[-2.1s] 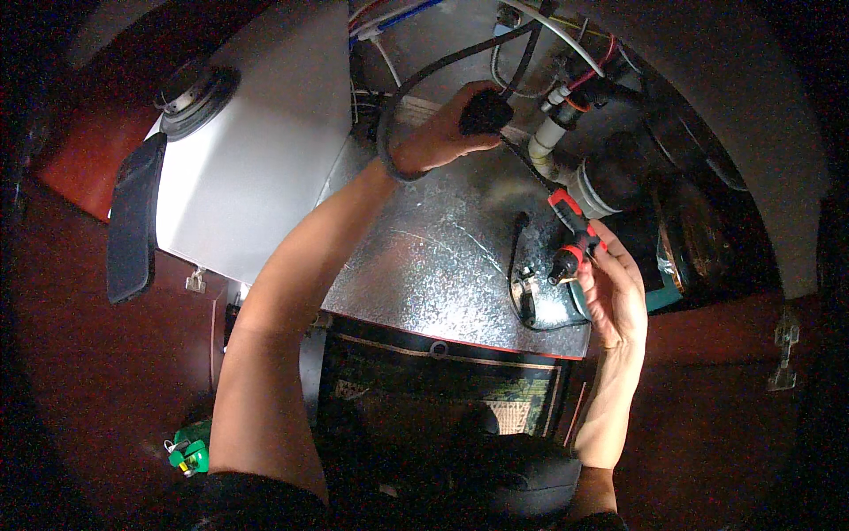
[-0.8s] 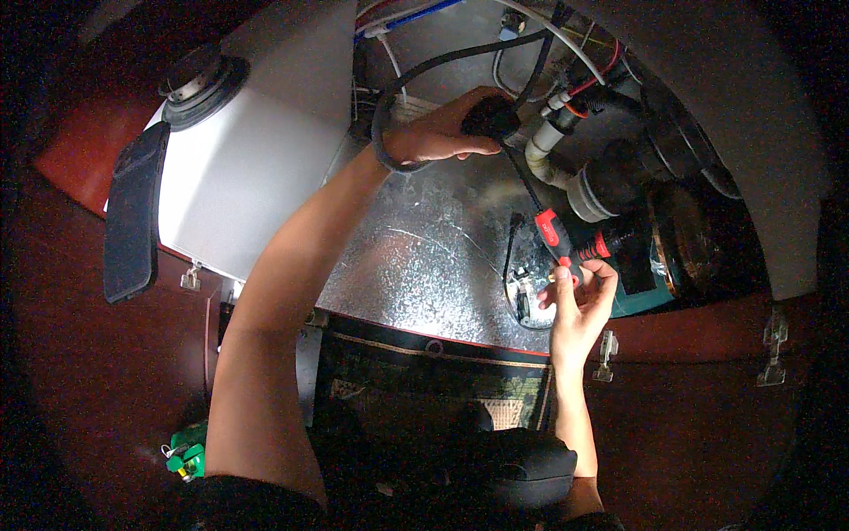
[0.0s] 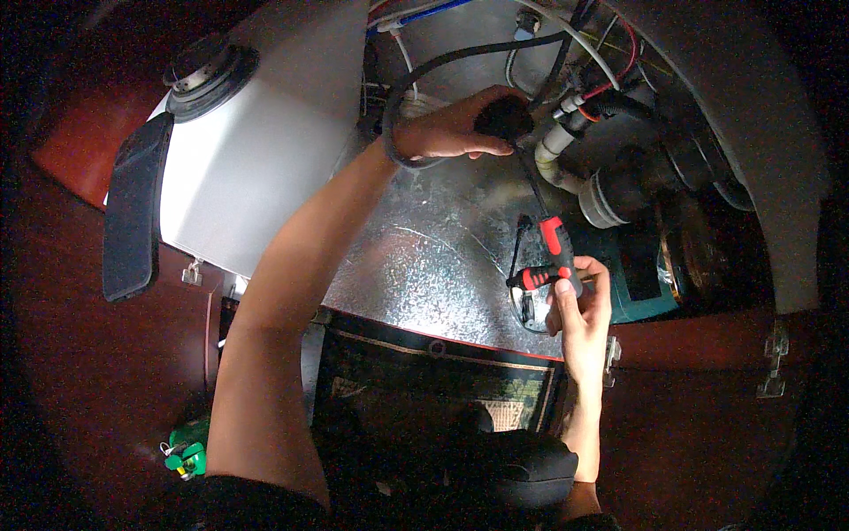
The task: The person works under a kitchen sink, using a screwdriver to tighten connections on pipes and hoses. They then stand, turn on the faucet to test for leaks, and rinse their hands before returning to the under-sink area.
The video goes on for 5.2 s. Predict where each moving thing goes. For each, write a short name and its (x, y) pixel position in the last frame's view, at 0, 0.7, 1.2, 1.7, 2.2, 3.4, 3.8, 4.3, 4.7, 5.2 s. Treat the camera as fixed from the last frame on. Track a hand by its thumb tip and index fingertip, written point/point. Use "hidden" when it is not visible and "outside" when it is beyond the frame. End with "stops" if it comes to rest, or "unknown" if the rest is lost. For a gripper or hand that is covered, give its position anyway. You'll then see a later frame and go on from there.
red and black T-handle screwdriver: (556, 240) (551, 235) (542, 244) (563, 237) (544, 239) (558, 235) (547, 233) (539, 233) (558, 227) (550, 224)
dark braided faucet hose: (410, 77) (405, 77) (409, 80) (405, 79) (403, 78) (399, 76) (396, 76) (391, 73) stops
left hand: (514, 156)/(525, 108) (509, 152)/(521, 102) (513, 158)/(533, 103) (512, 156)/(527, 107) (510, 155)/(525, 102) (509, 154)/(523, 101) (505, 152)/(517, 102) (504, 149)/(518, 98) (508, 148)/(513, 105) (504, 143)/(511, 95)
right hand: (562, 279)/(571, 264) (560, 274)/(557, 265) (557, 264)/(530, 271) (560, 270)/(574, 264) (563, 267)/(544, 263) (572, 256)/(558, 277) (555, 268)/(555, 245) (564, 249)/(540, 267) (555, 258)/(583, 237) (574, 245)/(555, 241)

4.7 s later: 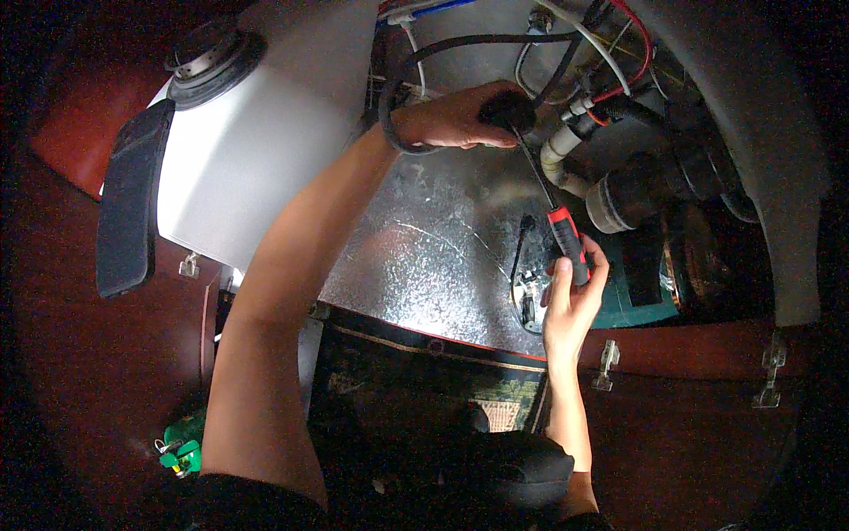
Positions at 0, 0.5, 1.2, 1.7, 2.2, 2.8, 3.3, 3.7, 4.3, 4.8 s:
red and black T-handle screwdriver: (565, 231) (557, 228) (552, 240) (565, 239) (566, 226) (555, 236) (561, 234) (554, 230) (568, 230) (564, 256)
dark braided faucet hose: (403, 66) (401, 67) (411, 69) (411, 70) (407, 67) (412, 71) (407, 70) (407, 72) (419, 74) (427, 81)
left hand: (519, 149)/(525, 106) (515, 144)/(523, 95) (519, 153)/(535, 103) (524, 153)/(534, 109) (518, 146)/(516, 102) (522, 149)/(531, 97) (519, 149)/(527, 104) (517, 144)/(522, 93) (525, 149)/(533, 101) (512, 136)/(508, 83)
right hand: (560, 262)/(589, 241) (580, 250)/(561, 245) (578, 250)/(544, 259) (567, 266)/(579, 254) (560, 278)/(579, 241) (580, 261)/(549, 283) (558, 266)/(582, 244) (576, 246)/(556, 239) (565, 248)/(566, 246) (567, 270)/(565, 273)

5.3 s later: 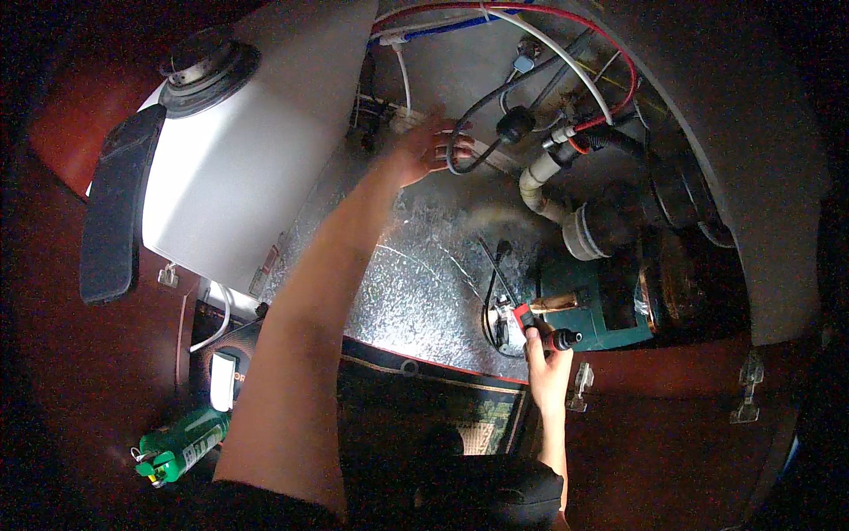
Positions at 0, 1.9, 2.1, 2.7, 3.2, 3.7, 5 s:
red and black T-handle screwdriver: (528, 319) (487, 333) (483, 337) (480, 337) (495, 292) (488, 250) (455, 316)
black hose weight: (515, 125) (501, 119) (494, 114) (516, 126) (498, 119) (518, 129) (522, 137)
dark braided faucet hose: (463, 119) (460, 110) (451, 105) (464, 128) (455, 107) (473, 131) (475, 138)
left hand: (452, 124)/(463, 123) (459, 124)/(439, 104) (447, 109)/(435, 100) (455, 111)/(445, 100) (461, 107)/(449, 99) (478, 158)/(473, 180) (525, 147)/(510, 122)
right hand: (530, 332)/(528, 332) (493, 348)/(501, 339) (489, 348)/(496, 341) (484, 350)/(494, 346) (494, 316)/(507, 292) (480, 278)/(485, 261) (452, 345)/(450, 328)

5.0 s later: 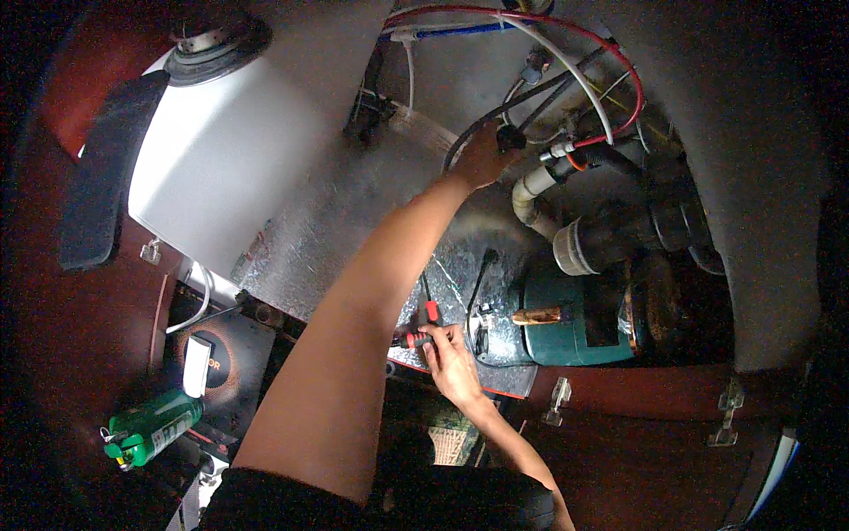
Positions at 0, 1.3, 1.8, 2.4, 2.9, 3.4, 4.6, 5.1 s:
left hand: (513, 148)/(500, 123) (338, 439)/(330, 415) unknown

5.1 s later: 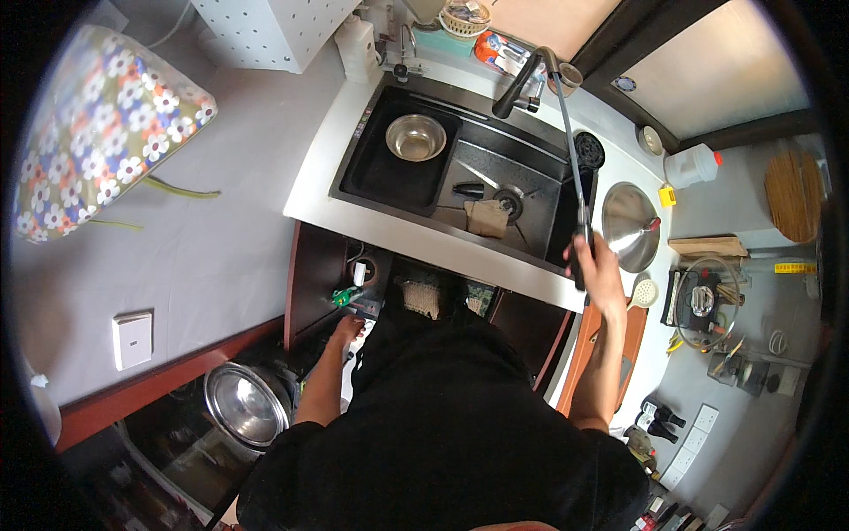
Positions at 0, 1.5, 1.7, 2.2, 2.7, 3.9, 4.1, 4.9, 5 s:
pull-out faucet spray head: (582, 254) (557, 95) (554, 93) (558, 99) stops
left hand: (365, 321)/(367, 323) (363, 328)/(366, 327) (355, 325)/(357, 323) (355, 337)/(358, 334) (370, 318)/(369, 315) (373, 381)/(373, 375) (363, 414)/(365, 411) (370, 414)/(373, 410) (366, 420)/(367, 413)
right hand: (579, 236)/(574, 248) (557, 102)/(551, 105) (545, 103)/(558, 105) (541, 202)/(545, 203) (509, 257)/(508, 248) (479, 332)/(479, 319) (484, 360)/(484, 347) (477, 347)/(474, 340) (472, 351)/(468, 344)

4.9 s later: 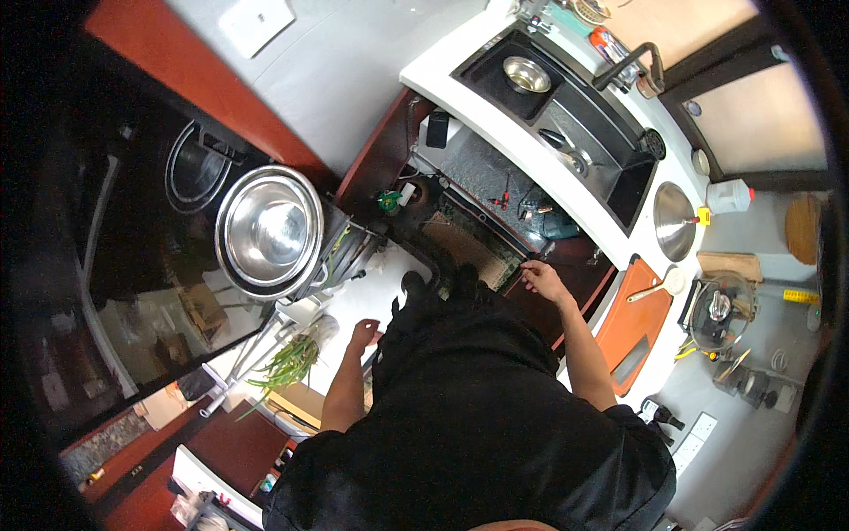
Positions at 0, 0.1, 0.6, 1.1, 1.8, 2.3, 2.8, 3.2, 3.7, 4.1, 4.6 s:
beige dishcloth: (566, 161) (566, 161) (566, 161) (566, 161) (566, 161) (566, 161) (566, 161) (566, 161) (549, 170) (544, 171) (562, 161)
left hand: (377, 324)/(381, 321) (370, 330)/(373, 322) (381, 289)/(380, 279) (376, 292)/(379, 284) (384, 298)/(387, 292) (373, 294)/(374, 289) (405, 284)/(405, 277) (427, 285)/(424, 280) (430, 312)/(425, 304) (429, 311)/(425, 306) (431, 299)/(425, 294)
right hand: (525, 272)/(521, 267) (519, 275)/(516, 269) (536, 302)/(534, 303) (525, 291)/(521, 296) (538, 307)/(535, 305) (563, 263)/(560, 257) (590, 172)/(585, 168) (583, 160)/(578, 155) (560, 178)/(563, 168) (549, 191)/(544, 183) (563, 174)/(560, 171)

